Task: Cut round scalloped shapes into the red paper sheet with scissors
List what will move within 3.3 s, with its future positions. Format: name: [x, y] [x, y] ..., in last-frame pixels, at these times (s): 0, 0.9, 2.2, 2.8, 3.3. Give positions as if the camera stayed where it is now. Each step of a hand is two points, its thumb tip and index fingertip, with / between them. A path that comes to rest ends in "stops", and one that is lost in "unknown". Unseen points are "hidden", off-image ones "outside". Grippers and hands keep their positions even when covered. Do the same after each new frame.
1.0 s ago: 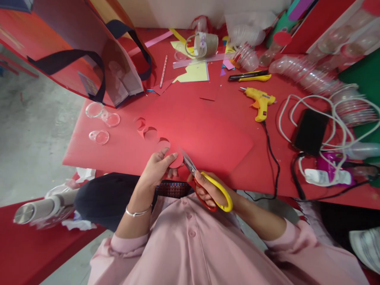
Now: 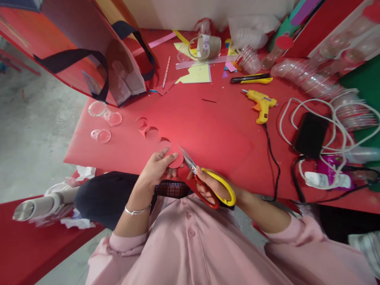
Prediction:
yellow and red handled scissors: [204, 179] hidden [206, 172] stops

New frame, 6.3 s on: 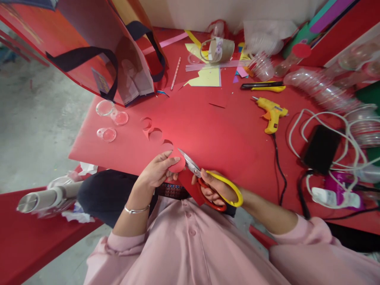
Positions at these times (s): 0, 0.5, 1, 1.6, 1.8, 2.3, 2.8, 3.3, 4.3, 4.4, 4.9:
yellow and red handled scissors: [207, 180] [209, 177] [210, 175] [212, 172] [212, 171] [212, 170] [209, 171] [201, 185] [185, 182] stops
large red paper sheet: [200, 141] [201, 140] [201, 140] [201, 140] [201, 140] [200, 139] [200, 138] [206, 150] [198, 158] stops
red circle template: [177, 162] [177, 163] [177, 163] [178, 163] [178, 163] [177, 163] [176, 161] [170, 161] [164, 157] stops
left hand: [183, 158]/[177, 162] [183, 158]/[177, 163] [183, 158]/[177, 163] [184, 158]/[176, 163] [183, 158]/[177, 163] [184, 158]/[177, 164] [182, 153]/[177, 161] [177, 160]/[171, 160] [171, 152]/[169, 158] stops

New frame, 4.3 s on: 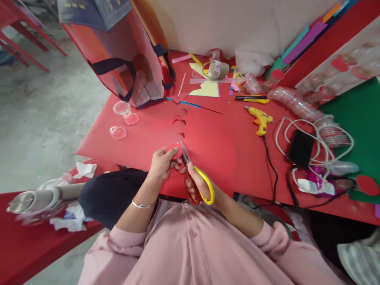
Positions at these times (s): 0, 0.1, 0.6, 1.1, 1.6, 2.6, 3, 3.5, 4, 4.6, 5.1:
yellow and red handled scissors: [194, 173] [194, 173] [194, 174] [195, 173] [197, 173] [199, 172] [201, 171] [202, 169] [201, 168] [201, 166] [202, 164]
right hand: [188, 159]/[183, 173] [188, 160]/[183, 174] [186, 161]/[183, 174] [190, 162]/[185, 174] [190, 161]/[186, 174] [191, 160]/[188, 174] [191, 160]/[189, 174] [192, 159]/[191, 174] [192, 156]/[191, 171] [191, 156]/[192, 171] [193, 156]/[194, 170]

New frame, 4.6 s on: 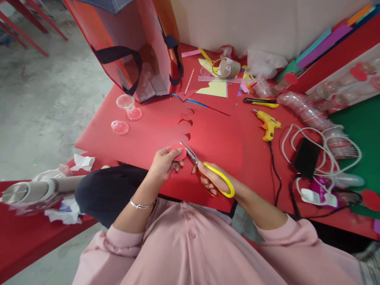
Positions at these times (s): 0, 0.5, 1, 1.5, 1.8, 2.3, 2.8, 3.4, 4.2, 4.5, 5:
large red paper sheet: [210, 156] [210, 156] [210, 155] [212, 154] [212, 153] stops

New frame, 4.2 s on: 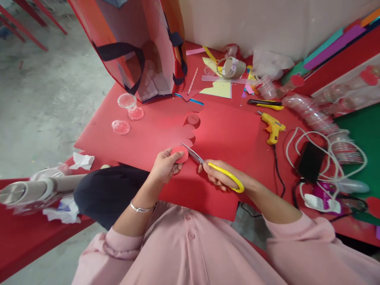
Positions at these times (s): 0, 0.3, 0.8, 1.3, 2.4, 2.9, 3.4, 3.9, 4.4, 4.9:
yellow and red handled scissors: [211, 168] [211, 168] [211, 167] [211, 166] [225, 172] [279, 218] [283, 230] [255, 242] [257, 249] [253, 244]
large red paper sheet: [217, 154] [219, 153] [217, 153] [217, 153] [226, 164] [257, 202] [272, 216] [278, 222] [272, 218] [273, 221]
red circle template: [180, 154] [180, 155] [179, 153] [179, 153] [195, 162] [240, 224] [256, 245] [247, 241] [242, 238] [244, 240]
left hand: [187, 152]/[180, 155] [186, 152]/[179, 155] [186, 151]/[179, 156] [185, 150]/[180, 156] [207, 158]/[197, 158] [266, 237]/[243, 200] [284, 260]/[242, 235] [262, 245]/[239, 231] [256, 239]/[238, 230] [257, 242]/[241, 230]
right hand: [200, 162]/[201, 175] [200, 162]/[202, 175] [200, 162]/[203, 173] [200, 162]/[203, 174] [213, 179]/[214, 162] [264, 234]/[250, 195] [264, 250]/[254, 210] [264, 272]/[227, 215] outside/[224, 219] [265, 280]/[223, 220]

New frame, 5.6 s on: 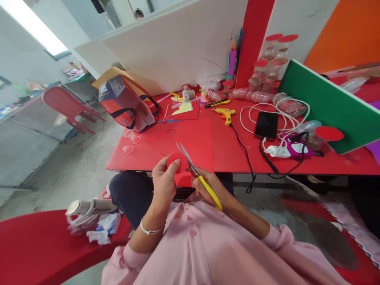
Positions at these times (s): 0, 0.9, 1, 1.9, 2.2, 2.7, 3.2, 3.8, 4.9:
yellow and red handled scissors: [198, 175] [199, 177] [199, 177] [195, 156] [195, 154] [191, 171] [186, 178] stops
large red paper sheet: [189, 149] [189, 149] [189, 149] [177, 152] stops
red circle template: [176, 163] [176, 167] [176, 167] [171, 171] [170, 166] [163, 163] [164, 164] stops
left hand: [180, 160]/[177, 162] [180, 163]/[177, 163] [179, 164]/[177, 163] [178, 166]/[178, 164] [169, 160]/[170, 159] [167, 158]/[165, 160] [169, 160]/[168, 163] [170, 161]/[172, 165] [170, 161]/[171, 166]
right hand: [191, 180]/[185, 176] [197, 184]/[184, 178] [197, 185]/[184, 178] [174, 168]/[180, 154] [175, 163]/[181, 151] [180, 178]/[187, 161] [179, 181]/[175, 174] [179, 182]/[175, 172] [179, 183]/[176, 176]

